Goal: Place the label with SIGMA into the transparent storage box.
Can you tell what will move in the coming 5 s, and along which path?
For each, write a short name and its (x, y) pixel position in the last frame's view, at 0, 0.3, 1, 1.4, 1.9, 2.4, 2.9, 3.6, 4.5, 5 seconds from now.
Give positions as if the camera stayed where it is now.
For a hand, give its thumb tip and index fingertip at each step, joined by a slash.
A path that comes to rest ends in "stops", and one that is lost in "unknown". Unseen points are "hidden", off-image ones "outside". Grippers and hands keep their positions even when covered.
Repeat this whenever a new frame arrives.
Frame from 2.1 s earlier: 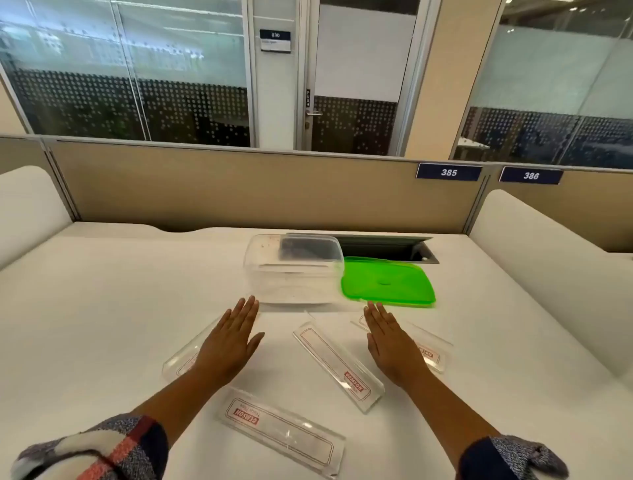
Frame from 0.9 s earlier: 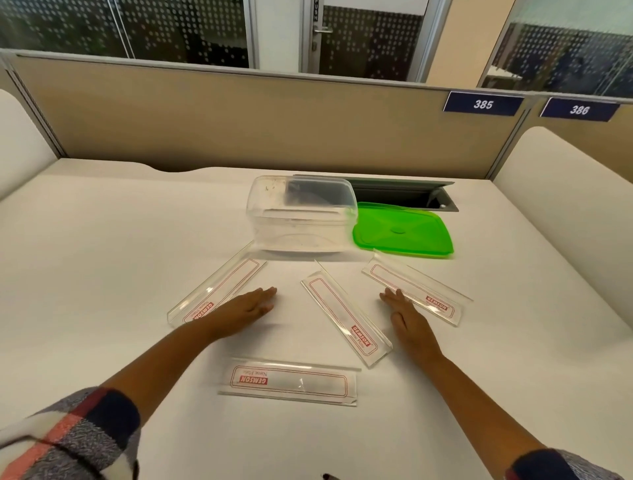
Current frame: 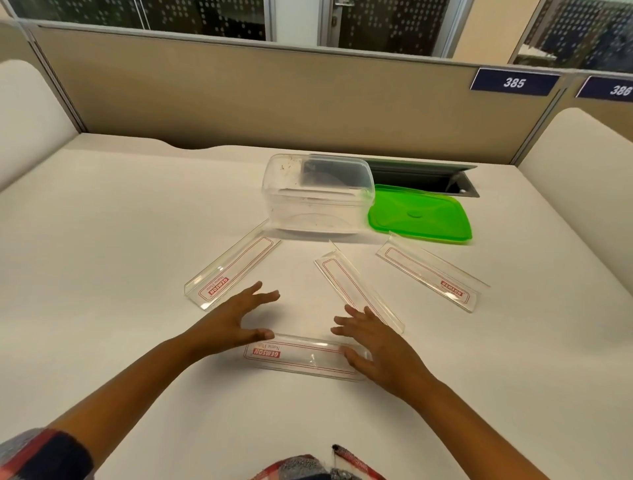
clear name plate labelled SIGMA: (305, 356) (305, 347) (302, 344) (315, 346) (322, 275) (316, 247) (312, 240) (314, 191) (319, 182) (320, 193)
left hand: (277, 336)/(281, 297) (276, 321)/(266, 323) (260, 299)/(255, 302) (314, 342)/(314, 320) (314, 240)/(318, 234) (299, 222)/(296, 213) (277, 213)/(287, 219) (255, 163)/(266, 169) (273, 167)/(275, 156) (280, 179)/(279, 179)
right hand: (339, 348)/(330, 327) (343, 338)/(334, 326) (358, 320)/(358, 322) (358, 311)/(358, 323) (386, 284)/(362, 294) (362, 287)/(348, 300) (360, 271)/(352, 268) (367, 181)/(373, 177) (369, 172)/(365, 174) (369, 184)/(364, 184)

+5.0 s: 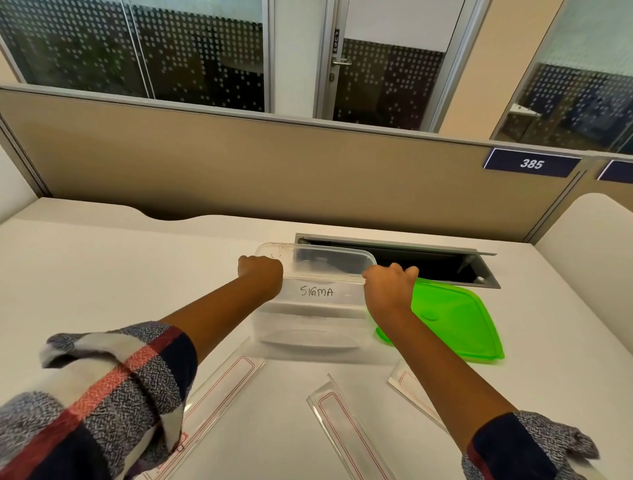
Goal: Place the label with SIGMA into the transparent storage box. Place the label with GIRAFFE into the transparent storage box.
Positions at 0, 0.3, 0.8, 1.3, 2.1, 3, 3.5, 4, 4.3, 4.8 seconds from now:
clear name plate labelled GIRAFFE: (351, 437) (351, 437) (351, 437) (351, 437) (351, 437) (351, 437) (364, 451) (363, 446) (336, 418) (340, 354)
left hand: (268, 276)/(267, 274) (276, 279)/(272, 278) (276, 288)/(272, 276) (274, 291)/(272, 272) (295, 261)/(288, 242) (284, 463)/(287, 409) (283, 450)/(287, 405) (287, 452)/(287, 406) outside/(343, 421) (339, 431)/(329, 366)
right hand: (377, 285)/(370, 283) (374, 290)/(369, 285) (372, 289)/(363, 289) (373, 284)/(366, 283) (367, 283)/(373, 286) outside/(390, 462) (382, 470)/(387, 439) (395, 466)/(381, 448) (364, 458)/(360, 453) (411, 390)/(408, 388)

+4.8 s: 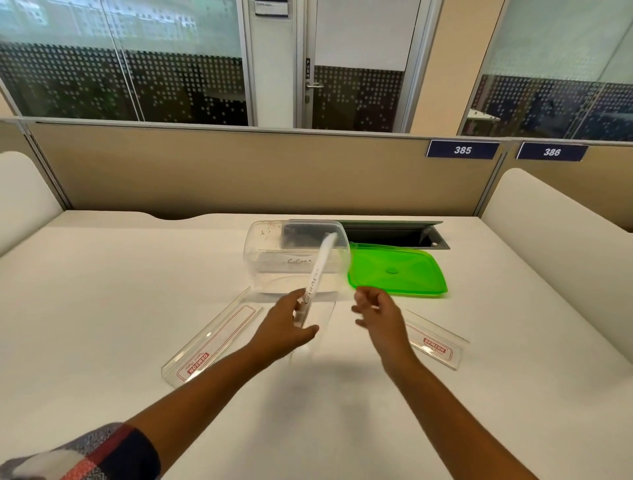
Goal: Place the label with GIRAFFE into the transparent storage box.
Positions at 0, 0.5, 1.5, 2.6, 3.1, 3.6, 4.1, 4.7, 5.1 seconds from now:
clear name plate labelled GIRAFFE: (315, 282) (328, 308) (310, 269) (301, 253) (301, 261) (302, 272) stops
left hand: (316, 325)/(307, 288) (299, 322)/(306, 283) (246, 262)/(244, 255) (249, 244)/(258, 240) (263, 246)/(260, 252) (267, 247)/(264, 252) (258, 238)/(255, 246) (265, 274)/(266, 271) (277, 353)/(277, 337)
right hand: (361, 289)/(359, 288) (373, 288)/(367, 284) (356, 252)/(362, 250) (344, 228)/(345, 250) (340, 235)/(347, 246) (334, 240)/(350, 242) (330, 238)/(334, 246) (328, 263)/(331, 260) (307, 322)/(314, 318)

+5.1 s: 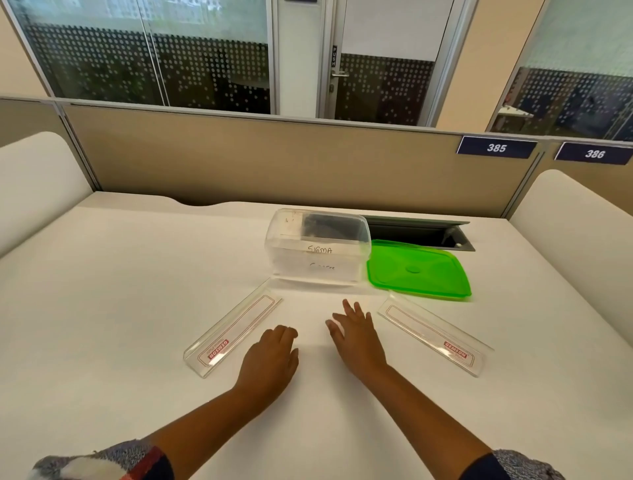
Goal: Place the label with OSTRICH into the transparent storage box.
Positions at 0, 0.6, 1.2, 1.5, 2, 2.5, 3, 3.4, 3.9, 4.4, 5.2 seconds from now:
clear name plate labelled OSTRICH: (233, 329) (233, 329) (243, 316) (246, 319) (297, 276) (302, 276) (290, 286) (307, 287) (317, 271) (316, 236) (321, 241)
left hand: (296, 345)/(296, 329) (273, 393)/(278, 365) (226, 315)/(222, 316) (229, 309)/(226, 320) (291, 283)/(295, 283) (298, 290)/(301, 282) (249, 272)/(258, 266) (250, 258)/(255, 263) (260, 247)/(263, 251) (259, 220)/(262, 225) (258, 241)/(269, 229)
right hand: (327, 317)/(333, 313) (325, 349)/(329, 323) (327, 349)/(329, 323) (328, 349)/(329, 323) (326, 319)/(316, 326) (320, 317)/(310, 326) (339, 304)/(337, 297) (359, 291)/(357, 282) (368, 260)/(371, 257) (368, 224)/(370, 222) (367, 224)/(370, 229)

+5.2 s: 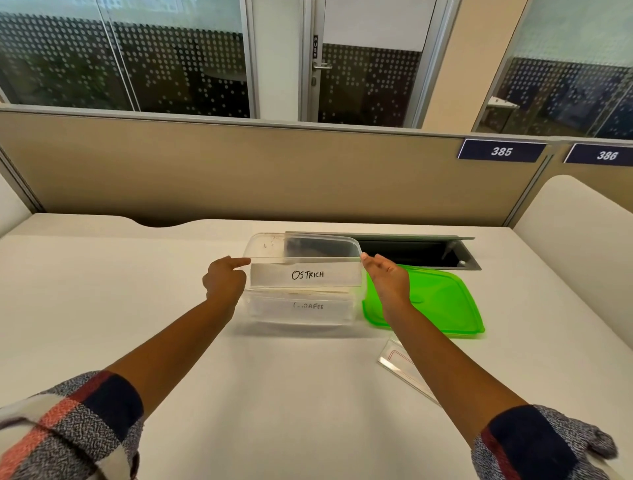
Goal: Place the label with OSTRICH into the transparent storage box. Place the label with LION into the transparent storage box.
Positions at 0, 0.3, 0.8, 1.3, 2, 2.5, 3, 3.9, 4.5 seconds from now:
clear name plate labelled OSTRICH: (306, 275) (305, 282) (306, 298) stops
clear name plate labelled LION: (405, 368) (405, 368) (405, 368) (405, 368) (405, 368) (405, 368) (405, 368) (405, 368) (447, 386)
left hand: (228, 279)/(242, 261) (238, 277)/(245, 267) (256, 277)/(241, 273) (258, 276)/(252, 269) (284, 277)/(266, 290) (284, 300)/(278, 276) (294, 405)/(287, 365) (296, 432)/(294, 387) (293, 429)/(294, 385)
right hand: (361, 254)/(364, 258) (357, 261)/(359, 268) (347, 274)/(357, 285) (347, 276)/(352, 273) (334, 291)/(339, 283) (333, 303)/(340, 272) (318, 381)/(329, 340) (339, 414)/(350, 382) (417, 373)/(409, 354)

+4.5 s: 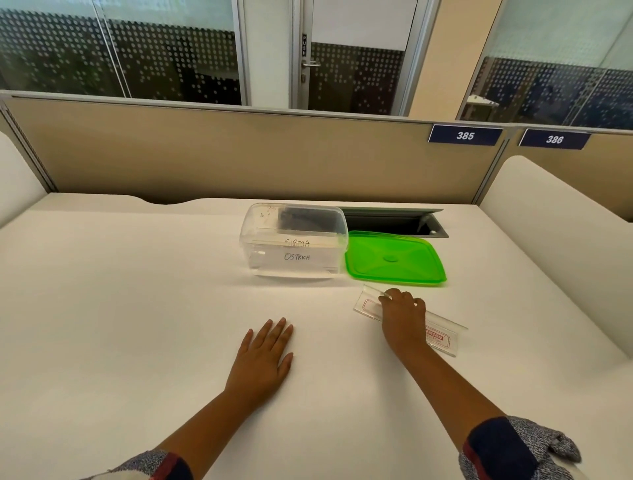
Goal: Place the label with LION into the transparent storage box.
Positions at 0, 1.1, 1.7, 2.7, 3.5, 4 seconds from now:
clear name plate labelled LION: (413, 321) (337, 282) (324, 277) (305, 226) (299, 234) (301, 239)
left hand: (289, 349)/(288, 318) (285, 311)/(297, 324) (264, 278)/(265, 280) (250, 220)/(256, 217) (260, 225)/(255, 220) (277, 227)/(266, 212)
right hand: (389, 308)/(383, 296) (356, 277)/(369, 266) (373, 258)/(368, 250) (348, 214)/(353, 214) (346, 229)/(343, 224) (340, 224)/(343, 217)

